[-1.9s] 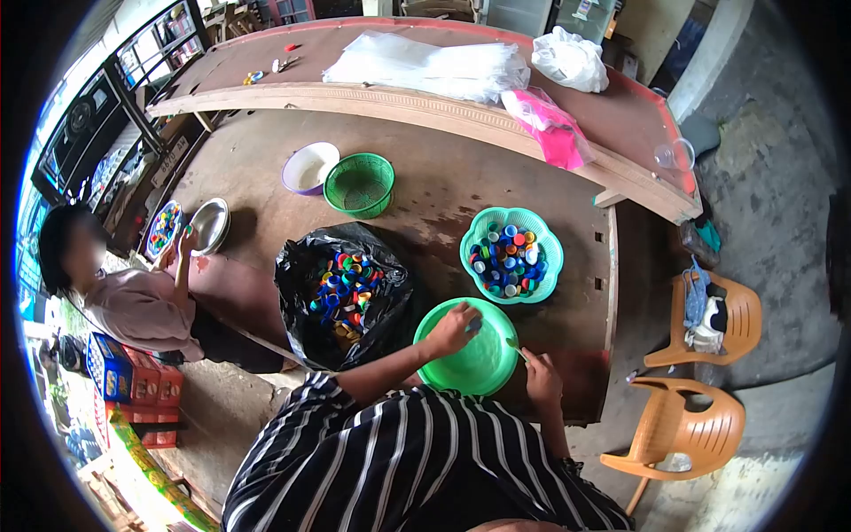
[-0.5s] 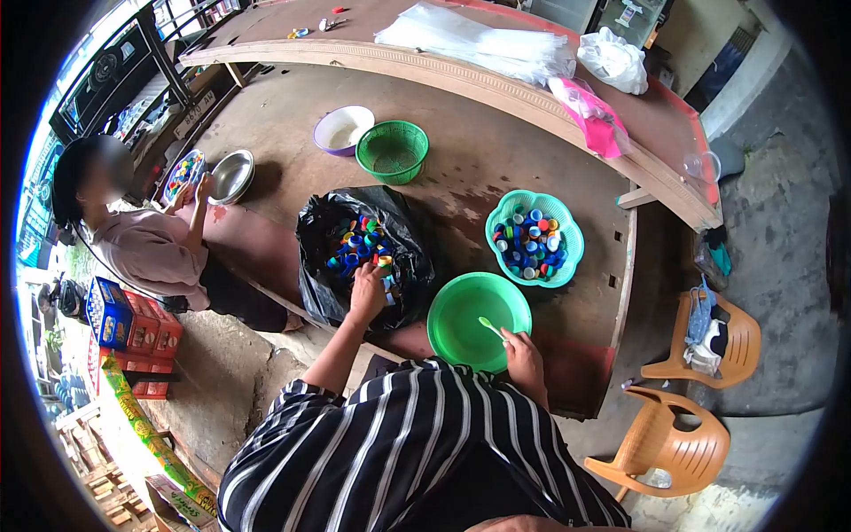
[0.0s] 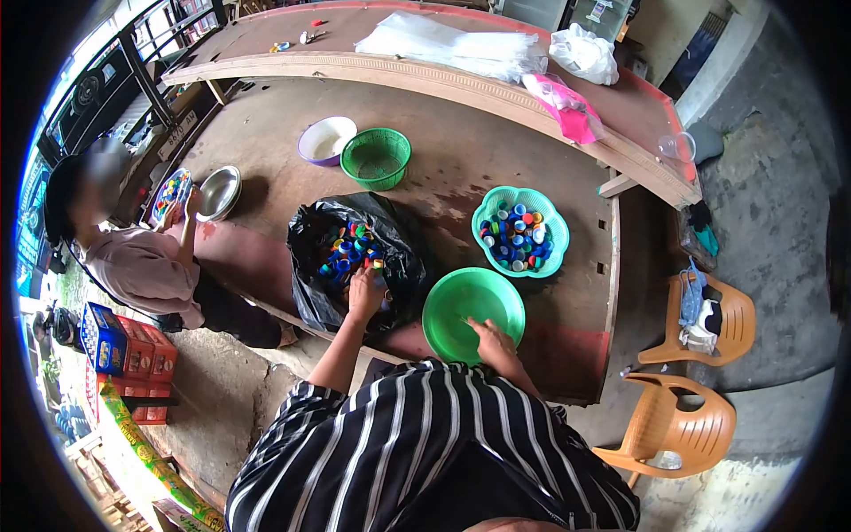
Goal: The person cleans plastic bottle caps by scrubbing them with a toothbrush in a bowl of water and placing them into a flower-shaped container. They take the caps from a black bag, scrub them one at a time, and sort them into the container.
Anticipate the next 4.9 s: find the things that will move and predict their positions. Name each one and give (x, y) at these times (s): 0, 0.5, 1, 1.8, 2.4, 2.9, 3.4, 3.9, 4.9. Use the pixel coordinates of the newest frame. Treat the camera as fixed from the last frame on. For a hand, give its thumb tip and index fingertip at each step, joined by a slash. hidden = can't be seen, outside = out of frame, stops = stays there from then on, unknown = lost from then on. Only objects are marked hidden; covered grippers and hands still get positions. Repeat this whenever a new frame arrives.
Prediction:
light green toothbrush: (473, 325) (478, 314) (490, 308) (476, 312) stops
left hand: (380, 282)/(375, 272) (449, 298)/(459, 297) (460, 302)/(464, 305) (454, 308)/(456, 303) stops
right hand: (487, 336)/(471, 316) (486, 334)/(484, 310) stops

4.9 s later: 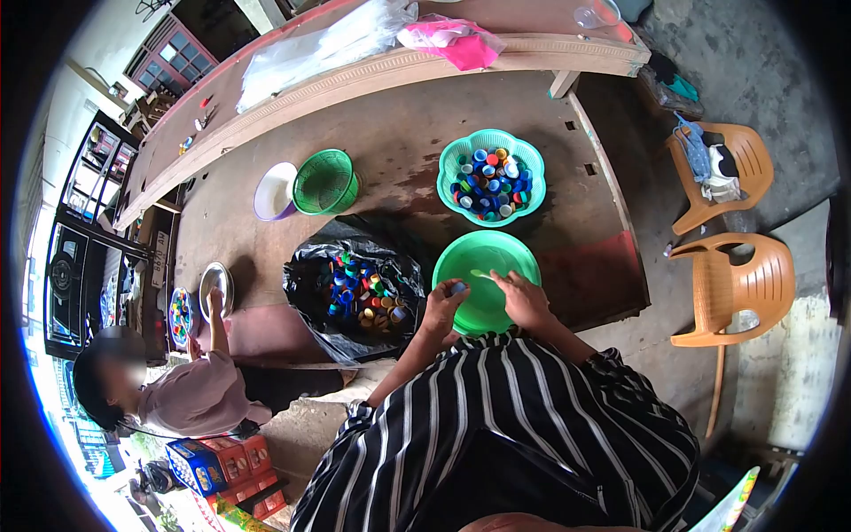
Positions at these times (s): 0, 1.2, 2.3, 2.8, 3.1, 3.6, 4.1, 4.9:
light green toothbrush: (487, 277) (482, 290) (493, 265) (512, 255) (500, 270) (481, 295) (491, 276) (483, 281)
left hand: (463, 286)/(461, 279) (456, 274)/(466, 278) (465, 264)/(467, 268) (472, 187)/(461, 164) (408, 261)/(407, 257) (390, 287)/(381, 275) (392, 289)/(378, 277) (399, 300)/(384, 295)
right hand: (508, 292)/(493, 269) (497, 305)/(485, 281) (512, 285)/(499, 262) (528, 274)/(518, 250) (519, 284)/(509, 264) (497, 303)/(481, 284) (508, 287)/(497, 269) (504, 293)/(489, 274)

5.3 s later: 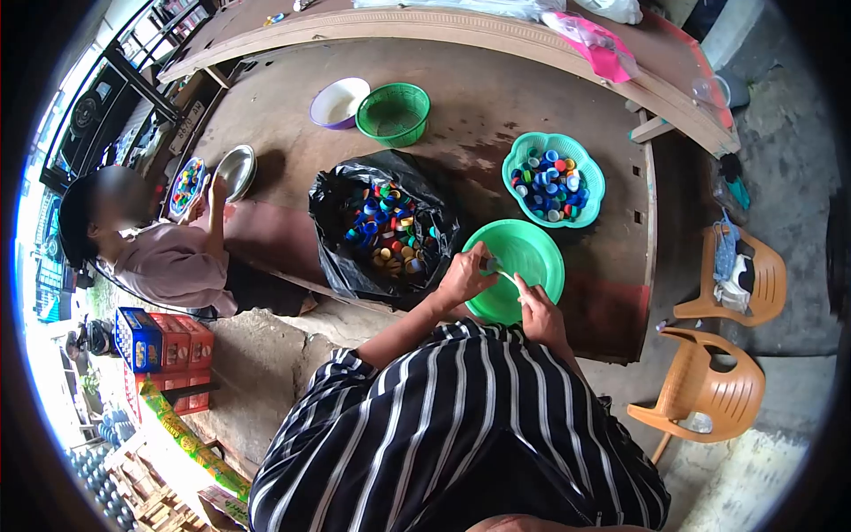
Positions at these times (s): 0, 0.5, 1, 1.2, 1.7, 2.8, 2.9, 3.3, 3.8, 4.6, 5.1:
light green toothbrush: (508, 277) (525, 276) (507, 277) (527, 261) (524, 270) (516, 272) (517, 264) (508, 264) stops
left hand: (496, 274)/(487, 256) (495, 278)/(482, 259) (501, 275)/(488, 258) (497, 275)/(488, 265) (490, 258)/(495, 258) (495, 264)/(492, 254) (493, 263)/(490, 253) (492, 261)/(490, 249) (494, 267)/(491, 257) (490, 250)/(501, 254) (485, 249)/(497, 256)
right hand: (529, 298)/(522, 270) (536, 288)/(526, 266) (522, 297)/(516, 273) (538, 282)/(535, 258) (535, 298)/(536, 269) (531, 289)/(526, 266) (532, 288)/(529, 262) (525, 287)/(524, 261) (531, 288)/(526, 263) (523, 289)/(526, 263) (522, 285)/(521, 263)

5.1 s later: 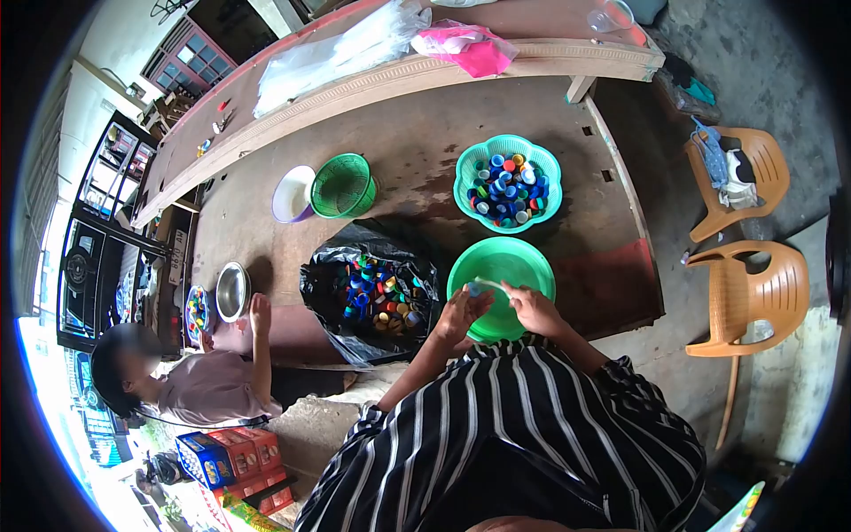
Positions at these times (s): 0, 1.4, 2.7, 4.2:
light green toothbrush: (491, 283) (491, 286) (491, 278) (535, 289)
left hand: (464, 281)/(479, 282) (482, 288)/(477, 280) (476, 279)/(474, 277) (480, 287)/(475, 278)
right hand: (513, 298)/(503, 278) (519, 302)/(504, 280) (522, 298)/(509, 269) (551, 301)/(541, 284)

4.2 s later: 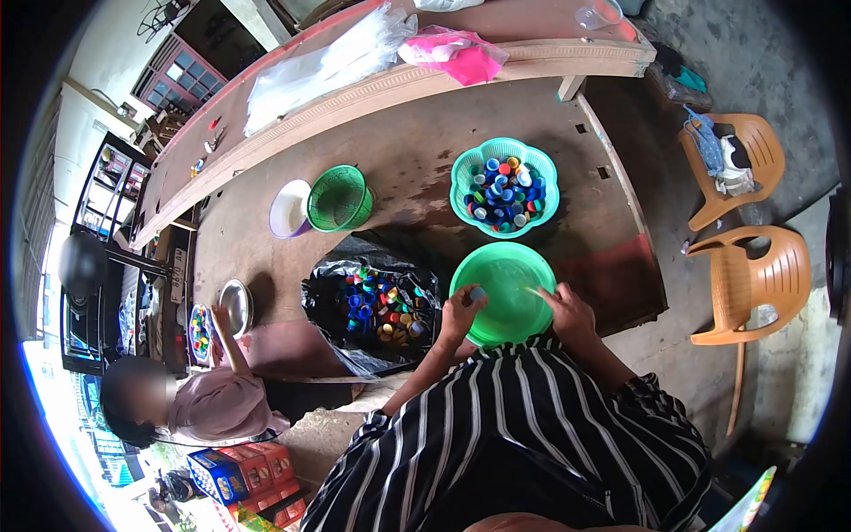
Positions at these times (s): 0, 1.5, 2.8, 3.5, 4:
light green toothbrush: (537, 293) (505, 280) (506, 303) (512, 284) (505, 300)
left hand: (482, 294)/(476, 285) (423, 332)/(409, 317) (500, 312)/(487, 295) (495, 306)/(488, 293) (473, 298)/(487, 290)
right hand: (554, 304)/(543, 287) (529, 289)/(514, 275) (518, 293)/(529, 299) (523, 284)/(532, 289) (521, 302)/(520, 304)

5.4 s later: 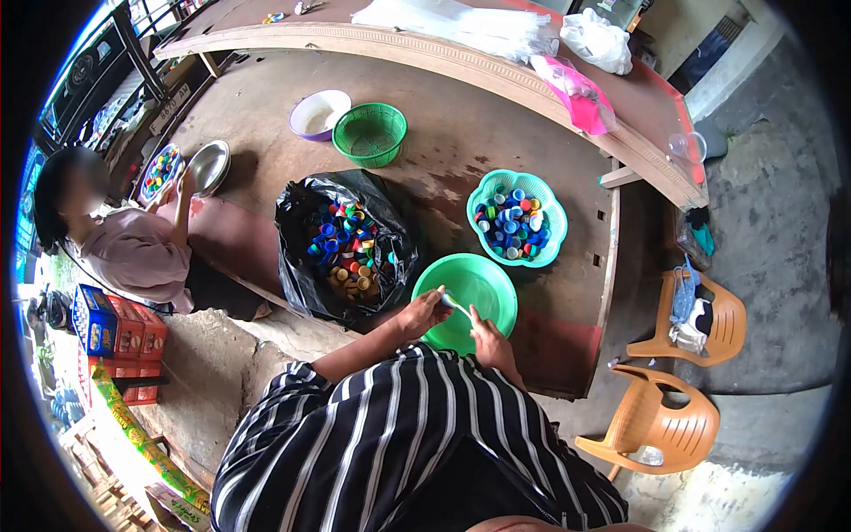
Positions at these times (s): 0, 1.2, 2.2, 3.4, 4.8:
light green toothbrush: (460, 307) (468, 304) (479, 296) (476, 289) (461, 310)
left hand: (439, 283)/(449, 295) (453, 301)/(455, 291) (454, 303)/(454, 293) (327, 234)/(324, 222) (353, 234)/(351, 231)
right hand: (478, 327)/(480, 299) (485, 319)/(481, 302) (490, 314)/(490, 298) (491, 303)/(490, 290) (469, 321)/(467, 300)

